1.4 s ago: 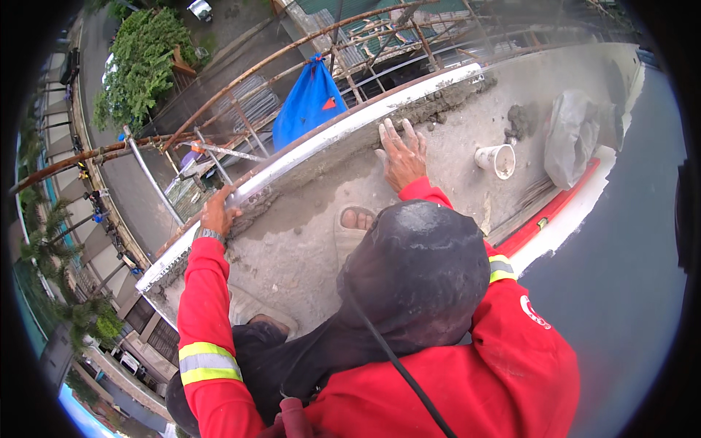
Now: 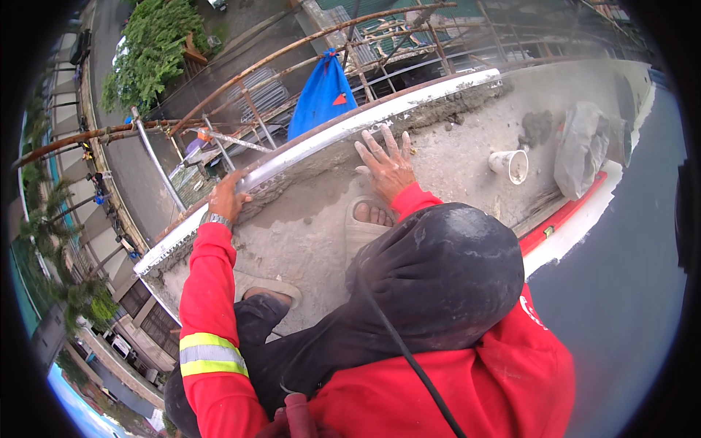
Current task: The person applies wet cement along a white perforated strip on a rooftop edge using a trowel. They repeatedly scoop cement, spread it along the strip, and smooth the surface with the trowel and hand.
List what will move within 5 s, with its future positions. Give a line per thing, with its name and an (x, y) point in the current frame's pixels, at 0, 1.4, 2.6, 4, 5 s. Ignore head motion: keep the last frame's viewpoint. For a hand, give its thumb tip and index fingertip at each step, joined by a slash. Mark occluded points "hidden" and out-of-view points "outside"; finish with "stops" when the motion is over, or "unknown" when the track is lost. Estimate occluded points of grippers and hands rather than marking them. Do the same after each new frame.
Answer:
right hand: (358, 171)/(357, 142) (334, 190)/(327, 153) (378, 165)/(367, 137) (445, 122)/(453, 102) (476, 99)/(485, 90)

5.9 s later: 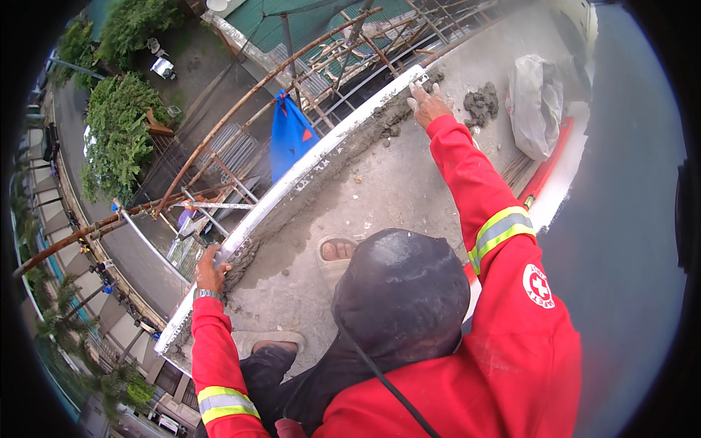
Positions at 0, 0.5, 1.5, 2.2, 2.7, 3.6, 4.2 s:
right hand: (408, 103)/(411, 88) (411, 98)/(416, 85) (390, 116)/(385, 104) (380, 147)/(375, 129) (365, 155)/(364, 132) (348, 168)/(344, 146) (347, 179)/(346, 149)

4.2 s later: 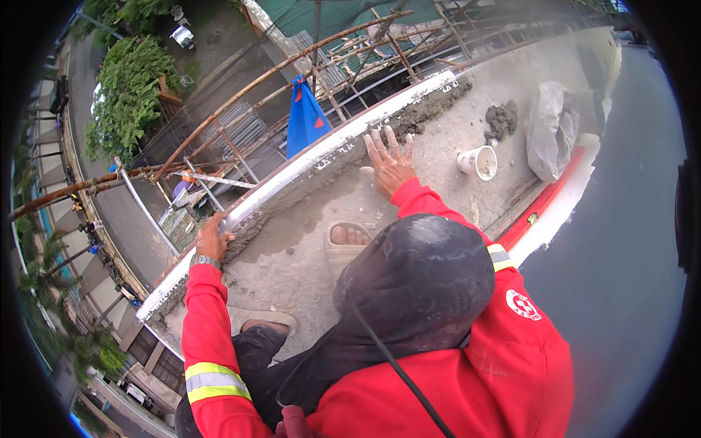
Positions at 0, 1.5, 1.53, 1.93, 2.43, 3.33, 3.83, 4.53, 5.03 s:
white woven cement sack: (552, 131) (552, 131) (552, 131) (552, 131) (551, 130) (535, 138) stops
left hand: (229, 236)/(224, 216) (227, 242)/(223, 222) (227, 241)/(223, 221) (221, 237)/(218, 216) (218, 239)/(214, 219) (218, 242)/(211, 221) (218, 243)/(210, 222) (221, 241)/(214, 221) (223, 240)/(217, 219)
right hand: (366, 167)/(370, 138) (372, 208)/(364, 187) (379, 210)/(373, 190) (499, 164)/(502, 159) (539, 169)/(540, 163) (541, 152)/(541, 149) (538, 151)/(538, 151) (534, 155)/(535, 157) (540, 157)/(537, 158)

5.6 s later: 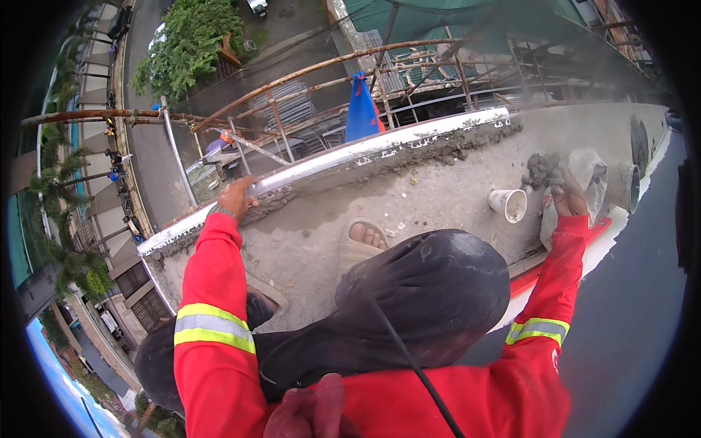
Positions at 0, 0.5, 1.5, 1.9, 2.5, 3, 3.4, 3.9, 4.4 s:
right hand: (564, 173)/(558, 165) (369, 169)/(362, 161) (360, 198)/(362, 165) (385, 189)/(391, 157) (390, 181)/(399, 151) (383, 175)/(394, 145) (374, 182)/(383, 152) (389, 181)/(398, 152) (368, 194)/(370, 162)

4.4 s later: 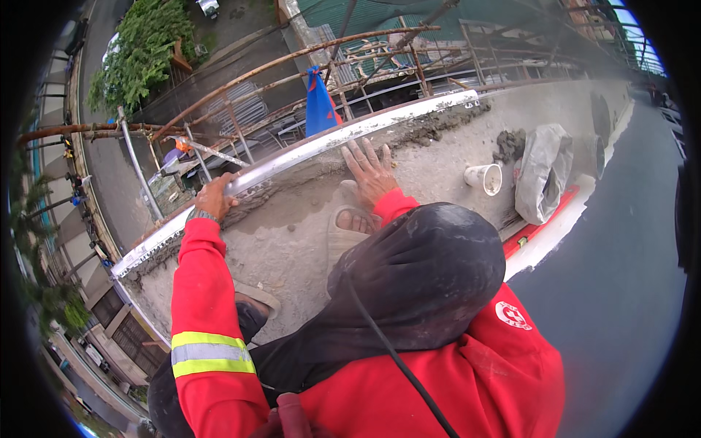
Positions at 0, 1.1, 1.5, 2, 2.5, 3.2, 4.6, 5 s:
left hand: (233, 202)/(232, 178) (227, 207)/(228, 181) (227, 207)/(229, 179) (227, 208)/(230, 180) (232, 205)/(230, 179) (229, 214)/(219, 185) (246, 126)/(233, 124) unknown
right hand: (348, 182)/(348, 149) (491, 98)/(484, 90) (504, 99)/(503, 94) (495, 101)/(492, 90) (379, 161)/(374, 142) (375, 185)/(357, 175) (345, 113)/(348, 106) (336, 112)/(345, 111)

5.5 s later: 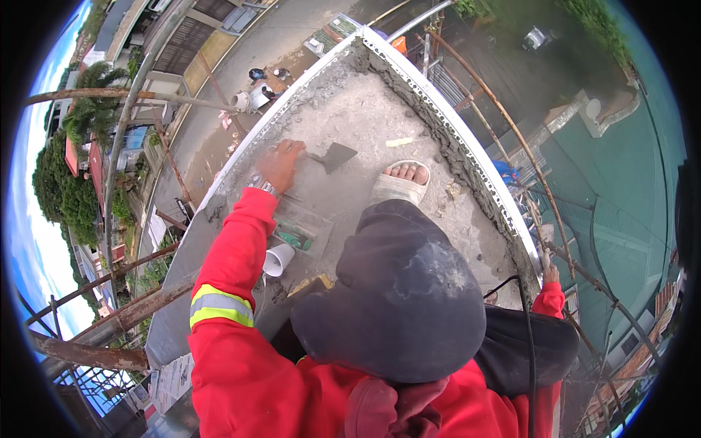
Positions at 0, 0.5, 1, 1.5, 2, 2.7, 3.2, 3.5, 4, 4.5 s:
white woven cement sack: (523, 406) (523, 406) (523, 406) (523, 406) (523, 406) (523, 406) (511, 406) (509, 405) stops
pointed steel trowel: (319, 159) (318, 125) (608, 195) (575, 322) (481, 392) stops
left hand: (297, 172)/(301, 151) (310, 150)/(306, 130) (608, 207)/(597, 193) (534, 247)/(549, 229) (489, 205)/(508, 190) stops
right hand: (542, 257)/(542, 259) (539, 256)/(534, 255) (549, 251)/(544, 249) (541, 329)/(545, 328) (460, 383)/(459, 385) (489, 372)/(497, 379) (500, 388)/(500, 394) (507, 381)/(506, 385) (522, 366)/(524, 371) (517, 370)/(523, 372)

